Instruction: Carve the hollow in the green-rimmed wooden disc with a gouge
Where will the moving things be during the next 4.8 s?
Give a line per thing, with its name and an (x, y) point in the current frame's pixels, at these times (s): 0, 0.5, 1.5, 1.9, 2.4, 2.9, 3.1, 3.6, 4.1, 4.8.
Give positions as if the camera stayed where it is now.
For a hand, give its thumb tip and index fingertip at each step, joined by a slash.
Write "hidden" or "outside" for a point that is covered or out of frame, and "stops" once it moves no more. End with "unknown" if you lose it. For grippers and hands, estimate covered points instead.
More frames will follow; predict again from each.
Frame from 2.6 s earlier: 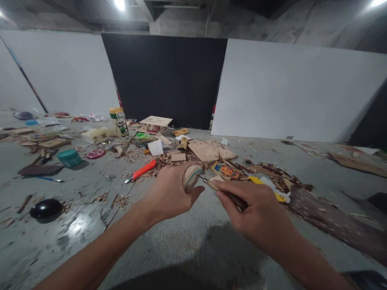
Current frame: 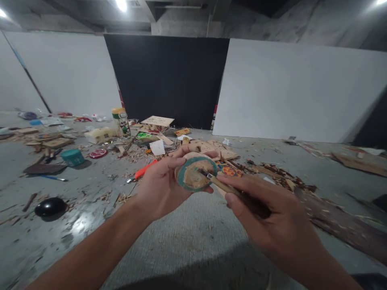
green-rimmed wooden disc: (197, 174) (195, 174) (192, 174) (191, 174) (191, 172) (191, 174) (191, 175) (192, 176) (190, 181) (188, 182)
wooden-handled gouge: (233, 193) (230, 199) (231, 204) (229, 204) (228, 209) (228, 206) (229, 206) (229, 211) (222, 211) (221, 212)
left hand: (188, 159)/(194, 153) (186, 165)/(208, 156) (189, 176)/(200, 154) (188, 177)/(203, 154) (187, 175)/(200, 153) (187, 177)/(202, 155) (187, 178)/(205, 153) (183, 175)/(199, 157) (189, 162)/(208, 165) (191, 163)/(212, 164)
right hand: (229, 194)/(216, 183) (231, 200)/(213, 185) (233, 205)/(214, 189) (233, 207)/(212, 190) (231, 212)/(208, 194) (233, 210)/(210, 192) (233, 211)/(210, 192) (226, 214)/(206, 195) (225, 215)/(203, 198) (222, 212)/(200, 197)

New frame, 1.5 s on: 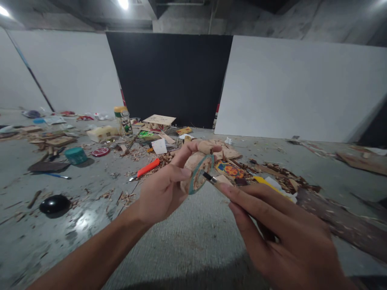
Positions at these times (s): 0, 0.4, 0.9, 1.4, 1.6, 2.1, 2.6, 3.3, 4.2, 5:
green-rimmed wooden disc: (197, 172) (196, 173) (196, 171) (195, 172) (196, 173) (197, 174) (194, 180) (192, 180) stops
wooden-handled gouge: (236, 203) (234, 203) (233, 208) (233, 205) (233, 205) (234, 210) (227, 210) (226, 211) (221, 212) (214, 202)
left hand: (194, 174)/(205, 152) (193, 176)/(207, 152) (192, 173)/(205, 151) (192, 175)/(207, 153) (192, 177)/(210, 151) (188, 173)/(204, 155) (194, 160)/(212, 163) (195, 161)/(216, 163) (196, 161)/(214, 169) (197, 161)/(212, 168)
right hand: (238, 204)/(219, 188) (238, 207)/(217, 189) (236, 211)/(213, 192) (238, 209)/(214, 191) (238, 210)/(215, 191) (231, 213)/(211, 194) (230, 214)/(207, 196) (226, 211)/(204, 196) (219, 209)/(199, 196) (213, 204)/(200, 193)

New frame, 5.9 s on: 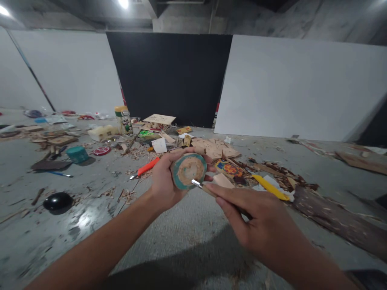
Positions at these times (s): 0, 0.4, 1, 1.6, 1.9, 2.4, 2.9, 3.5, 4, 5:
green-rimmed wooden disc: (189, 171) (193, 170) (191, 169) (196, 176) (199, 178) (195, 177) (196, 176) (196, 175) (191, 168) (189, 169)
wooden-handled gouge: (219, 199) (229, 189) (227, 191) (227, 195) (227, 195) (233, 190) (237, 190) (232, 190) (230, 190) (217, 191)
left hand: (184, 153)/(197, 151) (186, 146)/(206, 148) (184, 146)/(204, 148) (193, 151)/(216, 155) (198, 151)/(219, 158) (192, 146)/(218, 158) (193, 150)/(216, 152) (195, 150)/(215, 157) (190, 145)/(205, 150) (191, 154)/(207, 147)
right hand: (222, 201)/(203, 188) (231, 189)/(214, 178) (228, 192)/(210, 179) (230, 195)/(209, 183) (231, 196)/(210, 183) (233, 189)/(216, 178) (236, 189)/(219, 178) (231, 191)/(213, 182) (229, 188)/(213, 178) (218, 196)/(200, 185)

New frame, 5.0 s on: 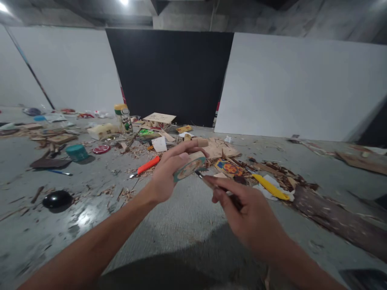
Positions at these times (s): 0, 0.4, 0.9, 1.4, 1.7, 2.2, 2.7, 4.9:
green-rimmed wooden disc: (190, 168) (194, 182) (190, 170) (194, 168) (196, 168) (197, 168) (198, 171) (194, 179)
wooden-handled gouge: (218, 190) (233, 186) (257, 178) (232, 191) (226, 187) (223, 186) (222, 184) (229, 193)
left hand: (192, 153)/(208, 146) (204, 190)/(224, 167) (188, 148)/(203, 154) (189, 147)/(210, 144) (190, 150)/(210, 144) (191, 152)/(211, 146) (195, 157)/(213, 148) (195, 159)/(209, 166)
right hand: (219, 195)/(201, 185) (229, 185)/(214, 175) (242, 175)/(232, 165) (229, 192)/(214, 182) (226, 185)/(213, 179) (222, 185)/(213, 179) (220, 186)/(213, 179) (222, 191)/(209, 183)

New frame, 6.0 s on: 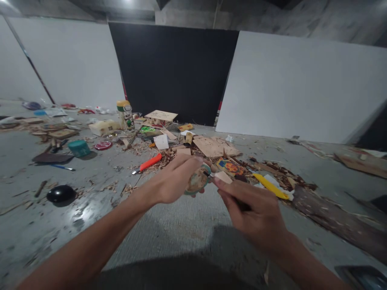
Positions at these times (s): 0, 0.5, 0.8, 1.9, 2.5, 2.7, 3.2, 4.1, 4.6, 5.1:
green-rimmed wooden disc: (198, 180) (198, 183) (198, 186) (198, 190) (195, 183) (195, 185) (195, 186) (201, 190) (204, 177) (200, 177)
wooden-handled gouge: (230, 193) (225, 188) (229, 195) (230, 197) (220, 197) (220, 194) (218, 194) (236, 197) (238, 188) (231, 189)
left hand: (197, 163)/(204, 170) (205, 164)/(211, 184) (208, 173)/(215, 186) (214, 179)/(214, 197) (203, 171)/(203, 189) (207, 177)/(205, 192) (210, 180)/(209, 193) (207, 170)/(223, 184) (202, 158)/(221, 172) (201, 155)/(220, 175)
right hand: (223, 191)/(208, 185) (220, 187)/(209, 182) (223, 194)/(209, 188) (225, 196)/(210, 191) (215, 188)/(206, 186) (215, 194)/(206, 189) (214, 192)/(203, 188) (232, 197)/(216, 189) (235, 187)/(220, 176) (227, 189)/(213, 178)

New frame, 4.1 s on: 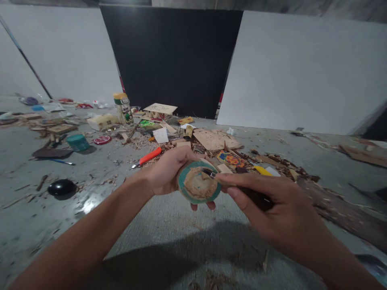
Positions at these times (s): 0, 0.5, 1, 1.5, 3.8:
green-rimmed wooden disc: (199, 182) (202, 169) (198, 168) (197, 170) hidden
wooden-handled gouge: (236, 188) (238, 179) (231, 181) (229, 182) (212, 183)
left hand: (205, 161)/(223, 176) (200, 149)/(221, 164) (199, 146)/(220, 166) (205, 150)/(215, 169) unknown
right hand: (231, 188)/(215, 180) (235, 178)/(219, 167) (226, 181)/(212, 169) (222, 182)/(210, 170) (209, 182)/(216, 205)

